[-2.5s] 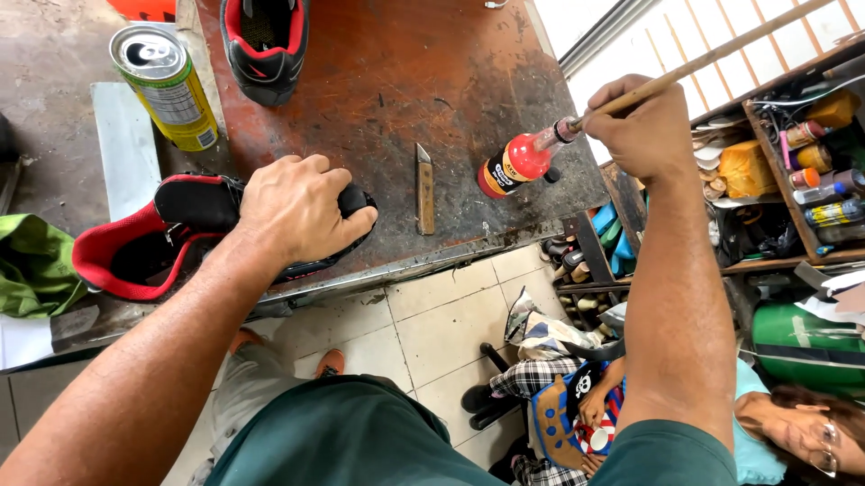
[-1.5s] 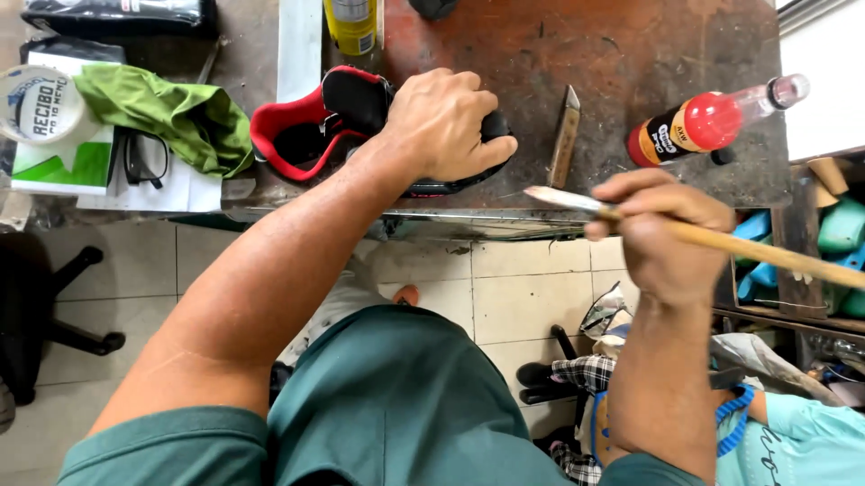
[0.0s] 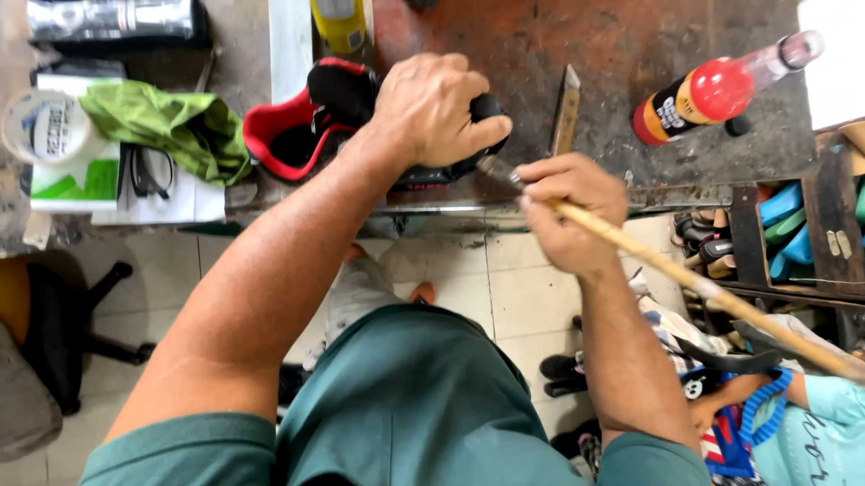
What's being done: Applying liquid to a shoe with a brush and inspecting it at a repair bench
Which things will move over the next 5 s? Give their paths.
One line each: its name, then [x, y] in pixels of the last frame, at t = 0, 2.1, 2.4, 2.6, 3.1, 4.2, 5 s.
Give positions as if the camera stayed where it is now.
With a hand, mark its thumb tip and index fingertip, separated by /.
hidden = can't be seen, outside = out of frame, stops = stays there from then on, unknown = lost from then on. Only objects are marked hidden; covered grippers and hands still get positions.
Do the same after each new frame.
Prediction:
long wooden-handled brush: [676, 273] outside outside [755, 171] [616, 108] hidden hidden
black shoe with red lining: [368, 128] hidden hidden [341, 149] [373, 147] [369, 155] [369, 155]
black pouch with clear window: [119, 22] [119, 22] [119, 22] [119, 22] [119, 22] [119, 22] [38, 14]
right hand: [520, 192]/[525, 196] [862, 211]/[853, 218] [825, 249]/[797, 257] [642, 250]/[654, 240] [594, 166]/[625, 117] [148, 78]/[105, 52] [16, 40]/outside

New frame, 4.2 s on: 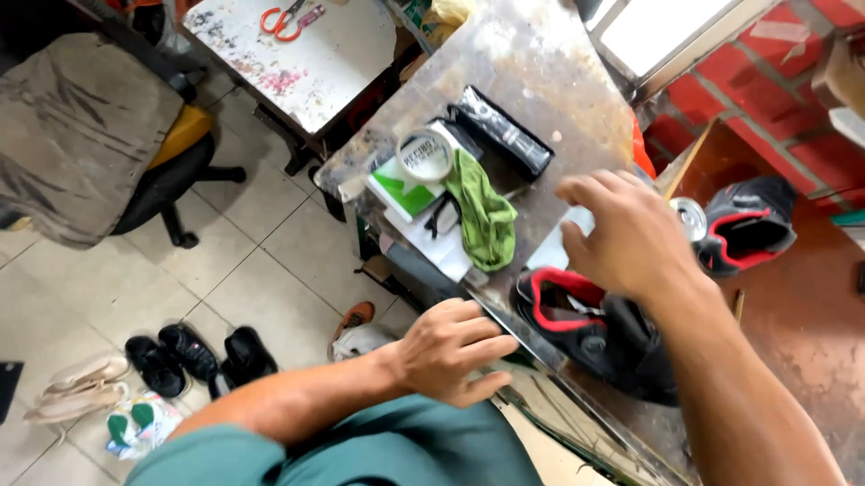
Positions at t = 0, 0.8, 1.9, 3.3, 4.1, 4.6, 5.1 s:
long wooden-handled brush: hidden hidden hidden [796, 437] outside [782, 453] [786, 414]
black shoe with red lining: [601, 331] [601, 331] [601, 331] [611, 347] [604, 342] stops
black pouch with clear window: [500, 132] [484, 108] [500, 128] [718, 290] stops
left hand: [514, 370]/[513, 346] [304, 214]/[300, 193] [335, 243]/[342, 227] [677, 456]/[726, 411] [696, 424]/[707, 397] [684, 415]/[699, 393] [689, 412]/[701, 393]
right hand: [572, 227]/[562, 197] [471, 115]/[464, 82] [493, 151]/[496, 97] [750, 481]/[782, 465] outside [693, 444]/[699, 449] [693, 442]/[717, 440]

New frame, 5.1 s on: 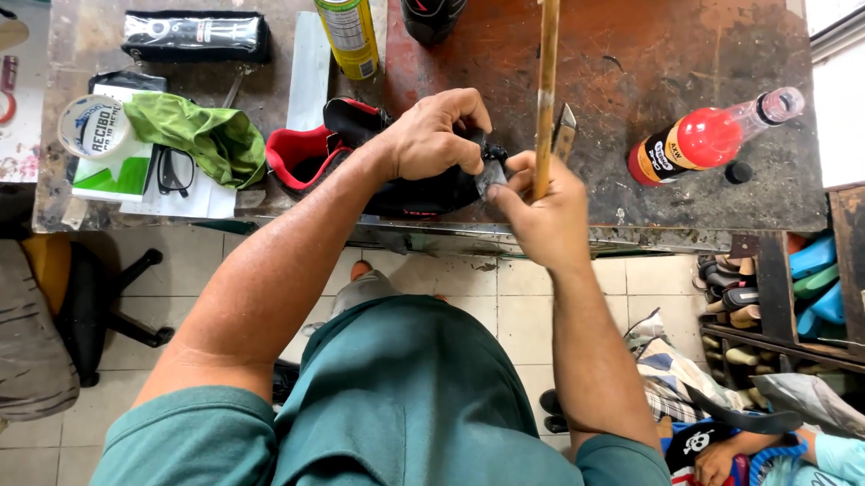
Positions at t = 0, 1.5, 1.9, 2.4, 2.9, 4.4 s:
long wooden-handled brush: [546, 94] outside outside outside outside [640, 129]
black shoe with red lining: [381, 162] [362, 165] [361, 165] [362, 166] [364, 162] [371, 166]
small gray square scrap: [491, 177] [528, 166] stops
right hand: [494, 189]/[512, 170] outside [846, 86]/[838, 74] [820, 85]/[832, 73] outside [543, 133]/[562, 136]

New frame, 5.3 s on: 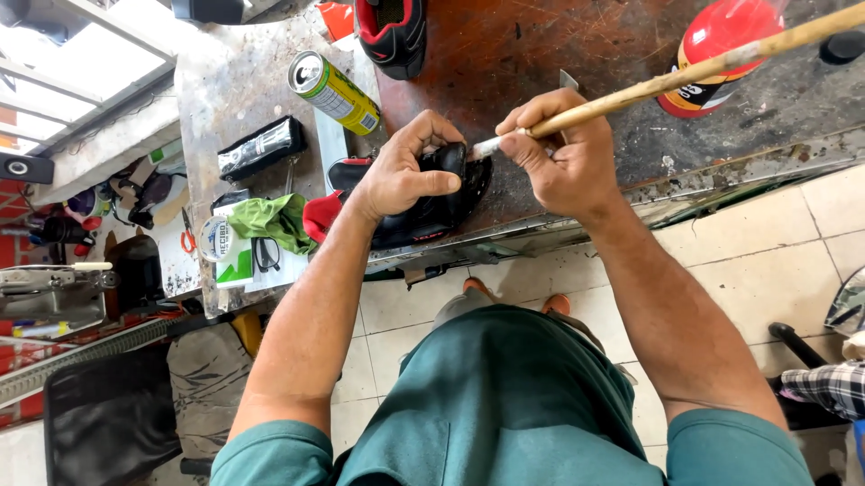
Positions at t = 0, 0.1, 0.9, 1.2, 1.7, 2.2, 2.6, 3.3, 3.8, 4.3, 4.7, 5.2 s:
long wooden-handled brush: [669, 81] [668, 85] [647, 88] [620, 115] [599, 178] [641, 165] [638, 162] [663, 213] [520, 372] [590, 453] outside outside
black shoe with red lining: [395, 200] [394, 196] [394, 201] [387, 205] [386, 206] [383, 208] [384, 210] [385, 203] [354, 249] [342, 255] [342, 242] [366, 198]
left hand: [459, 180]/[457, 144] [458, 180]/[456, 143] [473, 194]/[466, 141] [473, 199]/[465, 156] [474, 197]/[464, 155] [471, 197]/[463, 155] [472, 199]/[464, 157] [483, 226]/[475, 157] [444, 273]/[424, 247] [416, 289]/[418, 278] [421, 281]/[423, 253] [465, 211]/[465, 210]
right hand: [503, 133]/[523, 125] [502, 133]/[520, 125] [492, 161]/[501, 165] [490, 167]/[501, 172] [486, 212]/[496, 209] [514, 162]/[523, 171] [490, 189]/[497, 192] [487, 187]/[497, 187] [457, 294]/[437, 304] [505, 353]/[536, 356] [568, 349]/[595, 336] outside

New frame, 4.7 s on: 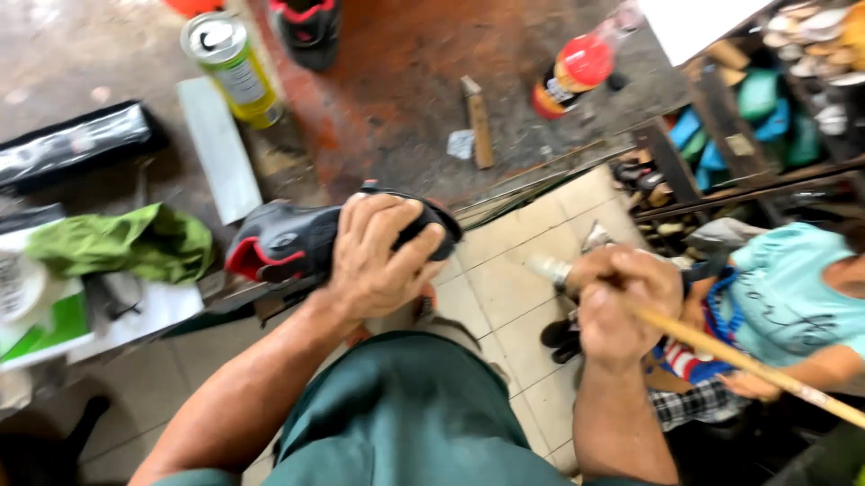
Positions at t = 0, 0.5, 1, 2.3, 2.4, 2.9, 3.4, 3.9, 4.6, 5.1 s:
long wooden-handled brush: [703, 343] outside outside [633, 233] [631, 234] [615, 185] [637, 204] [634, 161] [611, 124] [612, 153]
black shoe with red lining: [338, 240] [358, 190] [363, 189] [375, 185] [373, 185] [373, 186] [372, 186] [373, 187] [359, 170] [356, 170]
left hand: [444, 262]/[436, 236] [463, 194]/[469, 191] [483, 225]/[477, 197] [478, 196]/[482, 197] [478, 197]/[482, 197] [477, 197]/[483, 196] [475, 194]/[479, 192] [474, 189]/[471, 174] [453, 220]/[460, 151] [447, 218]/[455, 155]
right hand: [596, 281]/[604, 268] outside [626, 13]/outside [537, 213]/[557, 209] [531, 211]/[551, 208] [515, 173]/[526, 173] [519, 182]/[532, 182] [502, 154]/[515, 151] [495, 154]/[508, 156] [498, 170]/[513, 179]

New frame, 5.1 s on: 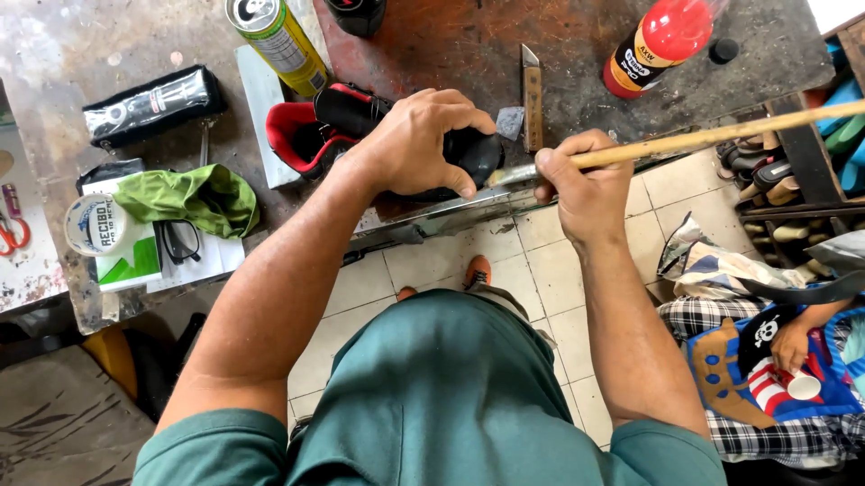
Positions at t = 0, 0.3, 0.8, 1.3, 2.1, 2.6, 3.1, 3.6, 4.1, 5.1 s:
long wooden-handled brush: [683, 142] [645, 170] [689, 157] [599, 151] [631, 328] outside outside outside outside outside
black shoe with red lining: [381, 142] [380, 142] [379, 142] [374, 210] [361, 378] [461, 462] outside [589, 484] [565, 457] outside
left hand: [473, 201]/[491, 131] [469, 189]/[490, 128] [469, 197]/[493, 132] [463, 231]/[471, 164] [407, 379]/[403, 332] [449, 443]/[462, 386] outside/[592, 452] outside/[630, 410] outside/[608, 421] outside/[640, 437]
right hand: [539, 151]/[554, 163] [501, 177]/[515, 188] [583, 124]/[592, 137] [496, 229]/[500, 190] [495, 346]/[492, 324] [515, 459]/[569, 437] [580, 479]/[646, 472] outside [618, 476]/outside outside

